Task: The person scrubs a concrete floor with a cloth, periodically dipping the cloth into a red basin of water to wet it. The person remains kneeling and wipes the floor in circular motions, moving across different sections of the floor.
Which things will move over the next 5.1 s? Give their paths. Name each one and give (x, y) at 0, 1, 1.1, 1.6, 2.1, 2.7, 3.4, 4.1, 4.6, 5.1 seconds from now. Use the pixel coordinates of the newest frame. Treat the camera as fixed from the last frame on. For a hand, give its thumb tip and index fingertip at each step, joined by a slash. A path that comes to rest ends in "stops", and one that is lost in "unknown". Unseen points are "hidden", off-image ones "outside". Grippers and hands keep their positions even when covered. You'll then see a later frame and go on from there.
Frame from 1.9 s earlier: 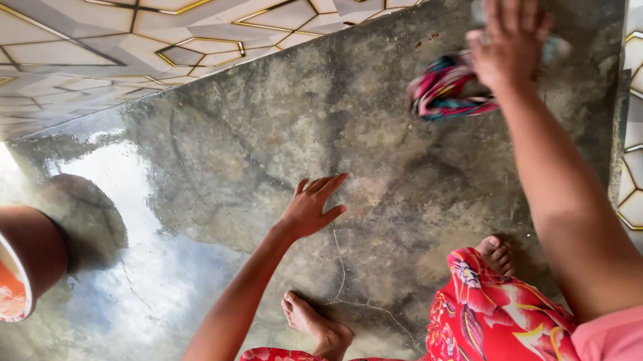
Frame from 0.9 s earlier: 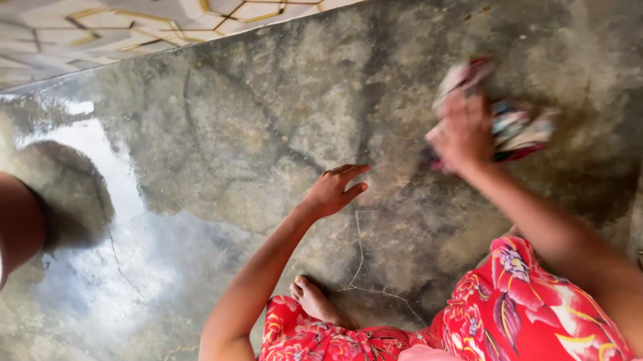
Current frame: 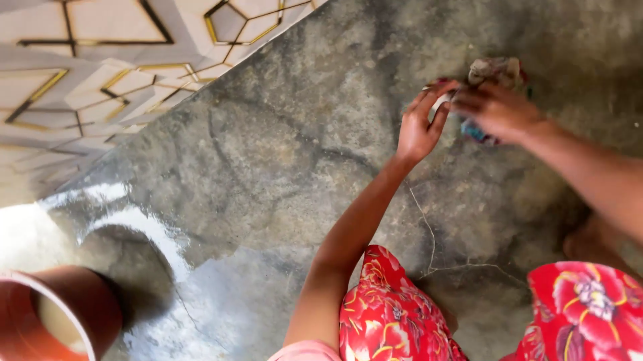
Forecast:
multicolored cleaning cloth: (490, 98) (518, 90) (560, 65) (514, 127) (439, 178) (490, 112) (492, 169) (478, 170) (610, 32) (639, 75)
left hand: (446, 102)/(455, 84) (414, 157)/(426, 144) (405, 161)/(415, 145) (435, 172)/(442, 132) (480, 130)/(467, 88) (456, 129)/(429, 98) (496, 128)/(481, 85) (475, 123)/(444, 98) (492, 120)/(446, 94) (491, 118)/(444, 93)
right hand: (472, 112)/(447, 105) (515, 85)/(529, 60) (547, 53)/(566, 29) (499, 126)/(500, 113) (413, 185)/(409, 170) (487, 101)/(493, 80) (468, 173)/(468, 158) (455, 188)/(453, 171) (595, 18)/outside (632, 66)/(642, 41)

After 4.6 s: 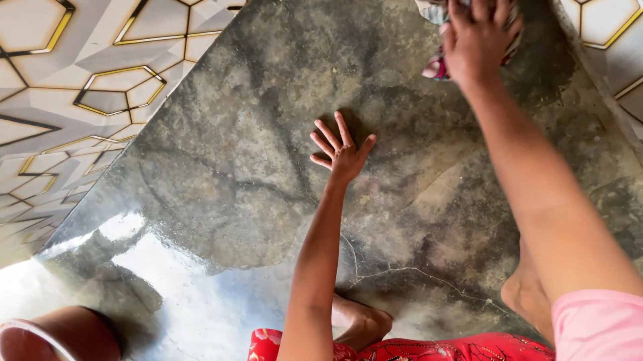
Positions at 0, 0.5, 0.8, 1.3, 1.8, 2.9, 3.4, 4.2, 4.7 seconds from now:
multicolored cleaning cloth: (464, 32) (496, 71) (459, 144) (437, 35) (417, 101) (519, 42) (516, 28) (509, 19) (510, 24)
right hand: (448, 20)/outside (491, 62)/(488, 39) (449, 155)/(437, 135) (421, 27)/(417, 10) (403, 101)/(388, 85) (506, 51)/(529, 7) (495, 10)/outside (492, 15)/outside (477, 14)/outside

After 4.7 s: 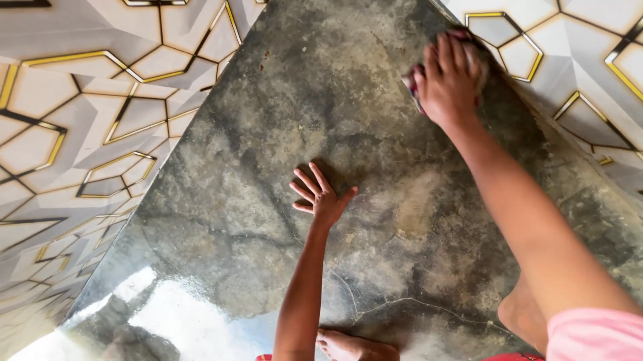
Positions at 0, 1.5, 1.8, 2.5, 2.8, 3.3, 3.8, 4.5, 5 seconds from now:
multicolored cleaning cloth: (447, 72) (427, 46) (424, 43) (417, 37) (504, 109) (434, 44) (484, 93) (512, 129) (568, 187)
right hand: (416, 68)/(430, 43) (408, 41)/(410, 30) unknown

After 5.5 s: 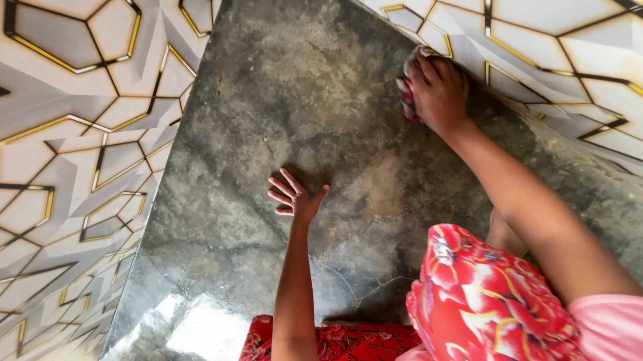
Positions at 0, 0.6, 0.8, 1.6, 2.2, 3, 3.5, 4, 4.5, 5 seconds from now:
multicolored cleaning cloth: (427, 85) (385, 74) (392, 83) (359, 37) (397, 61) (373, 44) (442, 110) (397, 68) (358, 32) (394, 61)
right hand: (412, 84)/(416, 65) (359, 79)/(363, 65) (369, 88)/(370, 78) (336, 37)/(336, 23) (374, 56)/(378, 37) (351, 42)/(352, 25) (419, 109)/(423, 89) unknown

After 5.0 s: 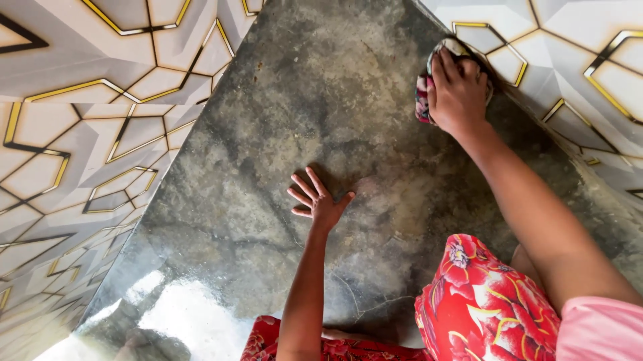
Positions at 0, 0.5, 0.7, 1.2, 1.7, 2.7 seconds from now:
multicolored cleaning cloth: (452, 82) (383, 22) (419, 46) (444, 77) (545, 170) (543, 171)
right hand: (428, 83)/(434, 55) (355, 8)/(367, 10) (398, 39)/(405, 7) (420, 72)/(424, 51) (528, 168)/(529, 153) (516, 156)/(521, 141)

